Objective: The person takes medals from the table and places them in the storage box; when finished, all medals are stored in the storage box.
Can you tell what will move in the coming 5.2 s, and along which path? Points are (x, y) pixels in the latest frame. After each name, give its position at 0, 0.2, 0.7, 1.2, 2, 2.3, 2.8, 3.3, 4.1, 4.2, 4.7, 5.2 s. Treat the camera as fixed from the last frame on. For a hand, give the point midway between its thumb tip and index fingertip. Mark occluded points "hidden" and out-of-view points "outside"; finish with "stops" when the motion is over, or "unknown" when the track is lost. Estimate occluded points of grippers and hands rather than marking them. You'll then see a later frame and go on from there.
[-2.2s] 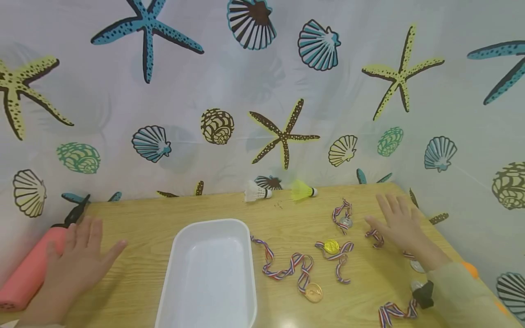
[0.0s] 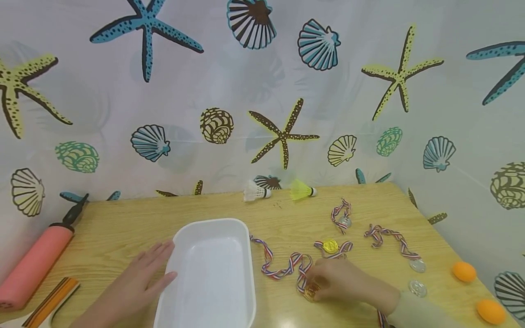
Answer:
bronze-gold medal with striped ribbon: (311, 292) (311, 292) (317, 293) (318, 265) (319, 242) (315, 238) (312, 218) (308, 192) (272, 164) (263, 159) (198, 138) (174, 137)
right hand: (293, 279) (293, 279) (299, 275) (303, 251) (307, 230) (303, 228) (299, 209) (292, 179) (260, 156) (253, 153) (197, 133) (174, 133)

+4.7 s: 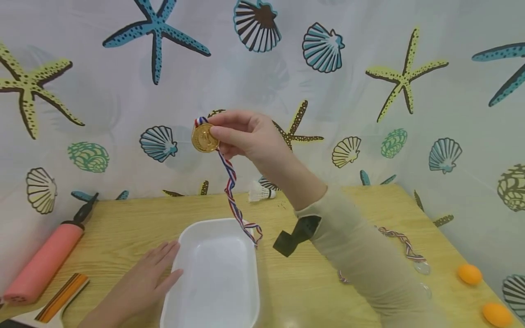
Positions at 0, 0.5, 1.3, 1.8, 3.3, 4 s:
bronze-gold medal with striped ribbon: (205, 138) (182, 137) (182, 170) (182, 209) (218, 246) (216, 251)
right hand: (204, 134) (182, 133) (180, 163) (179, 198) (211, 233) (212, 240)

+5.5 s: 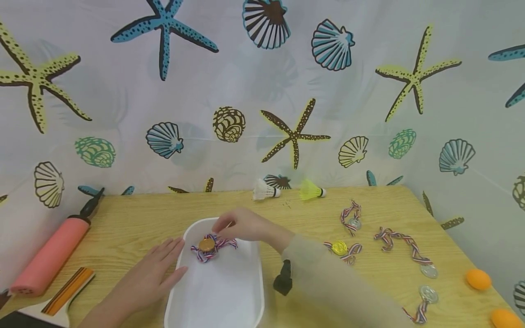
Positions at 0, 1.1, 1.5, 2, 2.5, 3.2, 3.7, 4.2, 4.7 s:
yellow-gold medal with striped ribbon: (340, 248) (340, 248) (339, 246) (342, 247) (346, 246) (352, 226) (358, 215) (354, 212) (351, 206)
right hand: (209, 226) (314, 228) (318, 236) (321, 236) (326, 233) (334, 217) (339, 208) (335, 206) (333, 200)

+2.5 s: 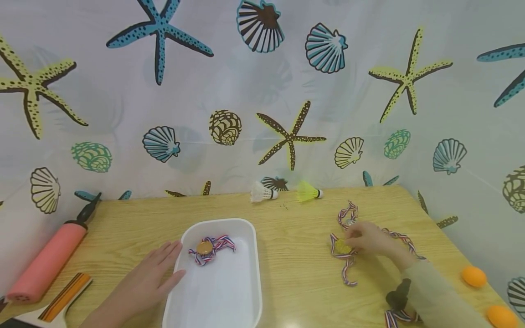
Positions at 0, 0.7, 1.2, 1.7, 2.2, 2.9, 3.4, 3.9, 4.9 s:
yellow-gold medal with striped ribbon: (343, 246) (349, 226) (354, 215) (350, 212) (346, 206) (332, 203) (311, 195) (266, 195) (233, 239)
right hand: (324, 234) (331, 218) (335, 208) (331, 207) (330, 201) (314, 195) (293, 186) (255, 187) (221, 226)

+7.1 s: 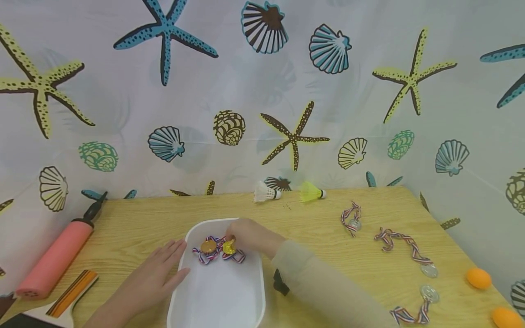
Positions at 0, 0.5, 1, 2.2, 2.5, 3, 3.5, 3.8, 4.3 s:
silver medal with striped ribbon: (354, 224) (354, 224) (354, 224) (355, 224) (358, 222) (358, 215) (362, 201) (363, 192) (361, 189)
right hand: (222, 235) (235, 213) (294, 203) (335, 219) (334, 215) (335, 206) (339, 191) (340, 187) (337, 181)

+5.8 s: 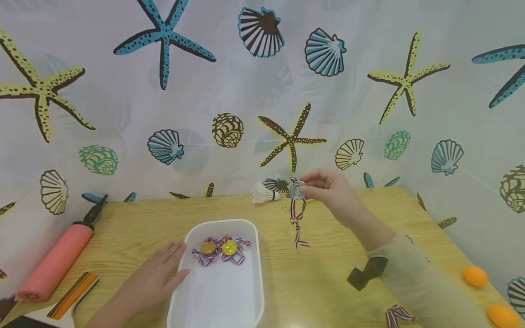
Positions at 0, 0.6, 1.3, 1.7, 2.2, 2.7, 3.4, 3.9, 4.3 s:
silver medal with striped ribbon: (298, 190) (246, 205) (206, 237) (205, 266) (214, 280) (209, 279) (203, 275) stops
right hand: (282, 183) (236, 197) (201, 226) (198, 250) (206, 263) (207, 259) (202, 260) stops

